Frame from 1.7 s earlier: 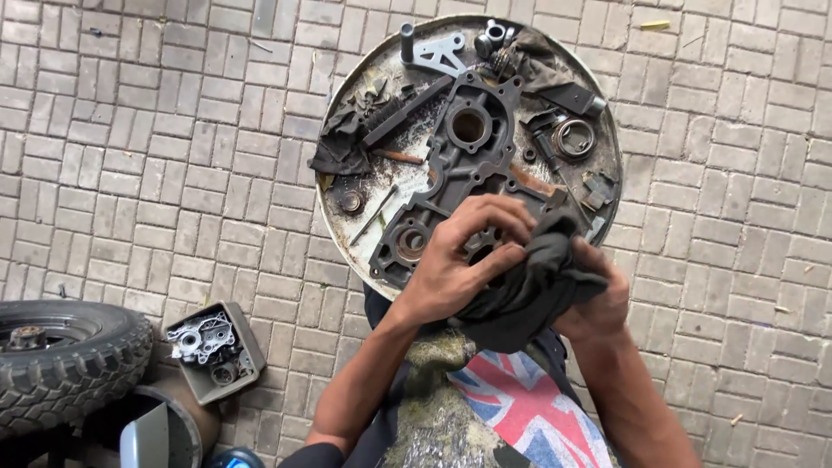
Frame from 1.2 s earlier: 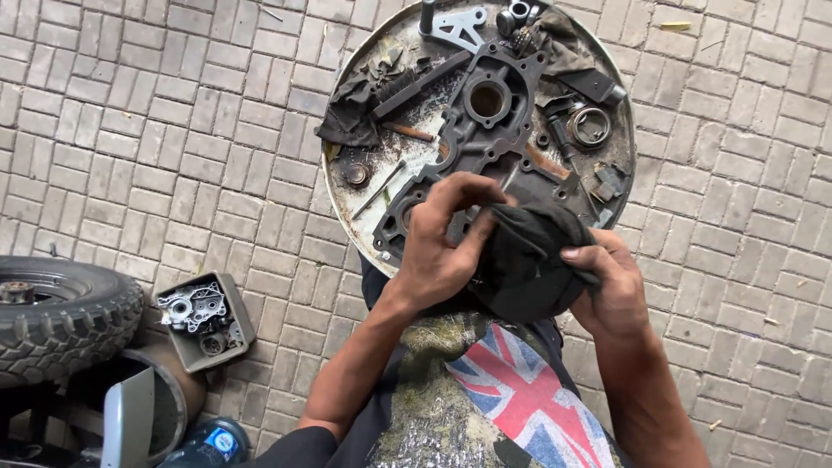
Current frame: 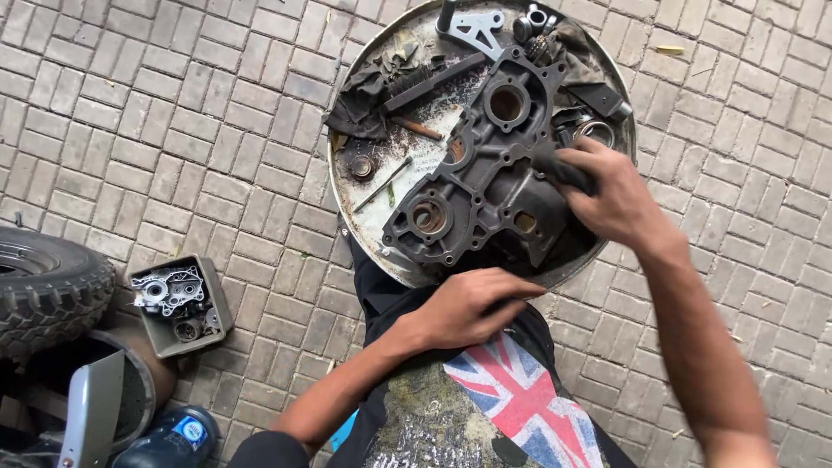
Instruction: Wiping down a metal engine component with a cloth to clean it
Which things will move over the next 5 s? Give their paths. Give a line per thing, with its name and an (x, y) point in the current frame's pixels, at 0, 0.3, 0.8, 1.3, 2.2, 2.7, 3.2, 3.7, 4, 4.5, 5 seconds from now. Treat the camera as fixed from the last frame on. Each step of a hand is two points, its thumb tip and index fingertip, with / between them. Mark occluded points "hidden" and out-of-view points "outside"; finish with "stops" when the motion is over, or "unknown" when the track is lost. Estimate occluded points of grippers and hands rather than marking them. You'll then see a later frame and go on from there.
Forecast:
dark grey wiping cloth: (562, 169) (532, 182) (548, 173) (534, 176) (537, 173) (518, 192) (564, 154) (579, 225) (584, 248) (586, 274) (641, 301)
left hand: (523, 304)/(543, 293) (449, 255)/(462, 248) (431, 229)/(426, 195) (436, 231)/(430, 192) (432, 229)/(423, 187) (427, 230)/(419, 190) (415, 229)/(414, 191) (479, 221)/(491, 181) (545, 246)/(549, 227) (540, 244)/(516, 243) (547, 294)/(538, 279)
right hand: (556, 184)/(543, 171) (557, 187)/(522, 182) (563, 188)/(545, 166) (551, 192)/(534, 178) (550, 186)/(537, 181) (547, 186)/(545, 187) (577, 177)/(585, 173) (621, 195)/(560, 182) (622, 228)/(581, 206) (622, 245)/(629, 235) (735, 330)/(753, 313)

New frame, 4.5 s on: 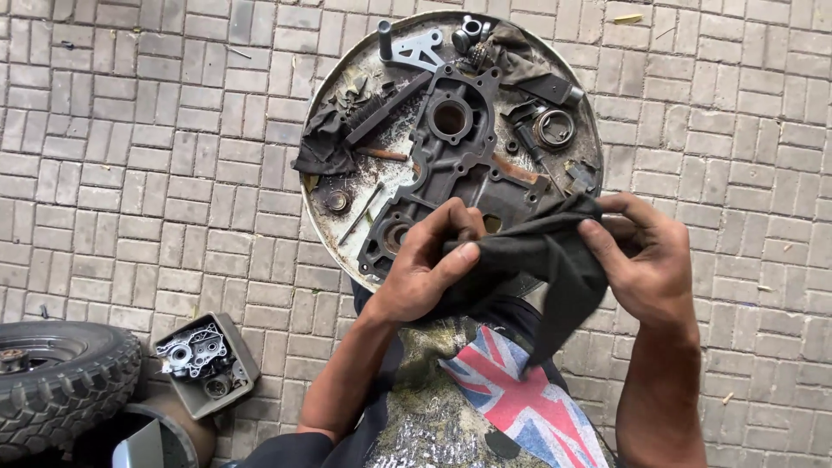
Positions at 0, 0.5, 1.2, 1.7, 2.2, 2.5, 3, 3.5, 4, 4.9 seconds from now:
dark grey wiping cloth: (543, 263) (599, 278) (531, 242) (530, 235) (523, 236) (494, 227) (529, 229) (513, 184) (507, 184) (484, 185)
left hand: (475, 247)/(461, 249) (509, 290)/(500, 277) (498, 319)/(520, 293) (465, 327)/(484, 316) (448, 307)/(463, 297) (454, 304)/(470, 294) (454, 315)/(465, 304) (464, 303)/(476, 290) (423, 237)/(402, 202) (418, 226)/(404, 197)
right hand: (583, 226)/(588, 215) (698, 289)/(707, 269) (501, 187)/(489, 190) (499, 183)/(498, 186) (500, 195)/(490, 190) (498, 233)/(480, 222) (505, 192)/(484, 189) (524, 189)/(492, 167) (508, 205)/(491, 179) (481, 214)/(478, 191)

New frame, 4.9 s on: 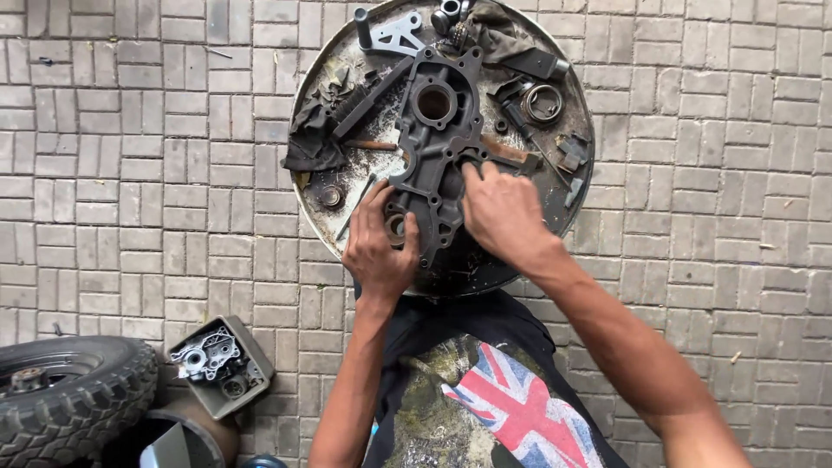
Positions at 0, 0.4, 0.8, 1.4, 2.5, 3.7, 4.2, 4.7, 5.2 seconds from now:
dark grey wiping cloth: (473, 169) (444, 234) (423, 221) (442, 245) (502, 250) (482, 258) (490, 273) (479, 233) (493, 215)
left hand: (410, 216)/(394, 188) (408, 221)/(399, 194) (404, 238)/(401, 195) (407, 233)/(398, 191) (413, 241)/(404, 196) (405, 229)/(397, 179) stops
right hand: (472, 198)/(468, 175) (455, 185)/(460, 161) (439, 178)/(458, 156) (429, 203)/(429, 186) (497, 196)/(483, 171) (461, 201)/(464, 183) (485, 217)/(478, 178) (473, 192)/(475, 169) (476, 166)/(487, 166)

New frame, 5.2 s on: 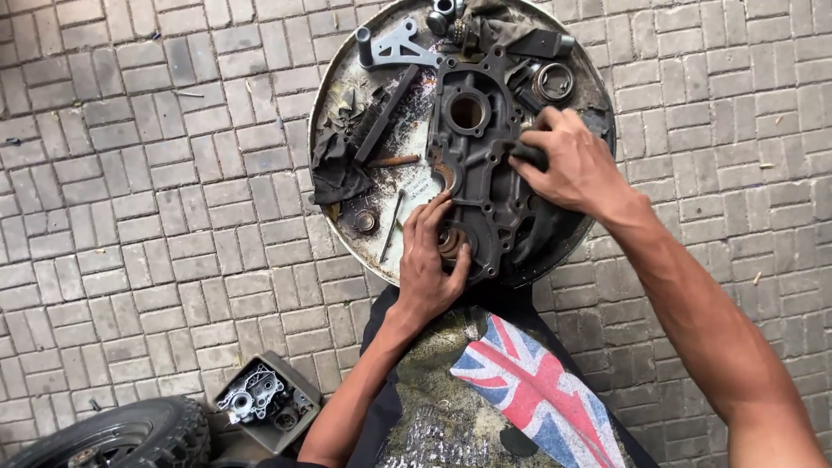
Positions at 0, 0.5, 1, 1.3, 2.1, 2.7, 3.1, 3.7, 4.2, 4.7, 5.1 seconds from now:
dark grey wiping cloth: (546, 208) (569, 204) (539, 252) (544, 260) (613, 257) (570, 218) (566, 198) stops
left hand: (468, 245)/(452, 201) (466, 243)/(452, 199) (541, 220)/(540, 223) (545, 207)/(547, 221) (585, 285)/(582, 282) (550, 235)/(548, 198) (550, 230)/(555, 191) (546, 230)/(553, 191) stops
right hand: (519, 164)/(529, 161) (574, 150)/(559, 165) (571, 207)/(547, 218) (544, 267)/(536, 264) (608, 221)/(626, 226) (515, 165)/(516, 141) (519, 164)/(524, 107) (516, 159)/(515, 107) (518, 157)/(512, 109) (514, 159)/(510, 112) (534, 141)/(521, 130)

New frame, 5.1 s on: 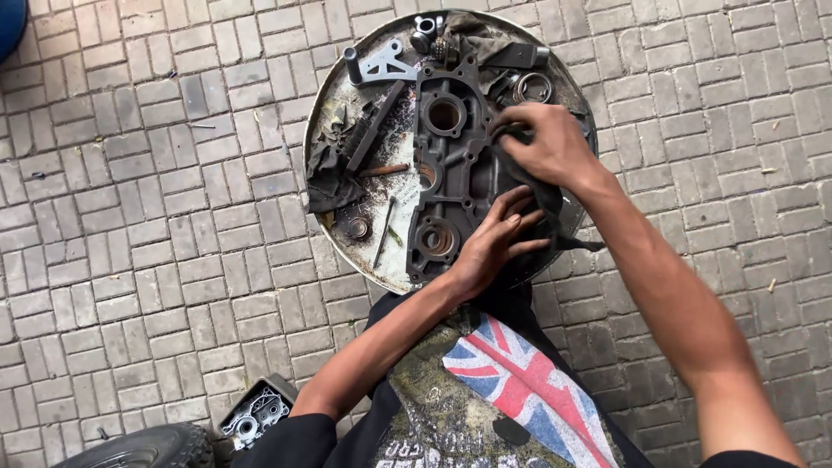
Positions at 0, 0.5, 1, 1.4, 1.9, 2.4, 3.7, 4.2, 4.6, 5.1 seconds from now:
dark grey wiping cloth: (541, 192) (564, 185) (533, 209) (533, 255) (547, 230) (577, 284) (517, 293) (507, 299) (541, 263) (511, 216)
left hand: (516, 217)/(529, 187) (558, 274)/(577, 217) (531, 245)/(514, 194) (478, 219)/(495, 223) (539, 275)/(553, 277) (557, 284)/(557, 255) (505, 292)/(495, 285) (483, 289)/(472, 284) (530, 288)/(533, 255) (401, 278)/(416, 273)
right hand: (506, 141)/(494, 130) (578, 166)/(552, 148) (522, 179)/(538, 177) (562, 268)/(563, 260) (570, 202)/(594, 221) (583, 280)/(565, 276) (588, 271)/(571, 285) (553, 291)/(544, 318) (530, 202)/(523, 207) (495, 174)/(489, 175)

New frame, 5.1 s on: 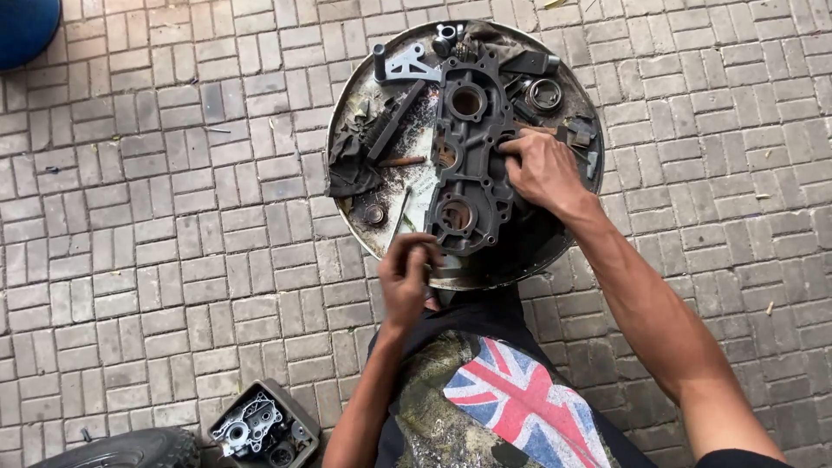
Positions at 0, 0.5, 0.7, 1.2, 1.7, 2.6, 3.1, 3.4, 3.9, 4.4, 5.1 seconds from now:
dark grey wiping cloth: (523, 202) (529, 205) (526, 211) (522, 211) (520, 216) (528, 223) (535, 220) (556, 189) (563, 226) (562, 201) (589, 209)
left hand: (420, 246)/(435, 241) (455, 231)/(440, 191) (447, 226)/(445, 192) (444, 223)/(444, 191) (443, 224)/(442, 192) (440, 225)/(435, 191) (437, 223)/(433, 188) (439, 223)/(434, 190) (437, 223)/(432, 189) (437, 222)/(436, 191) (436, 273)/(413, 228)
right hand: (509, 160)/(503, 162) (516, 164)/(502, 160) (517, 165)/(495, 170) (510, 167)/(498, 171) (505, 169)/(484, 165) (523, 178)/(507, 186) (521, 184)/(497, 188) (550, 133)/(526, 129) (580, 196)/(590, 168) (584, 161)/(564, 150) (603, 202)/(619, 188)

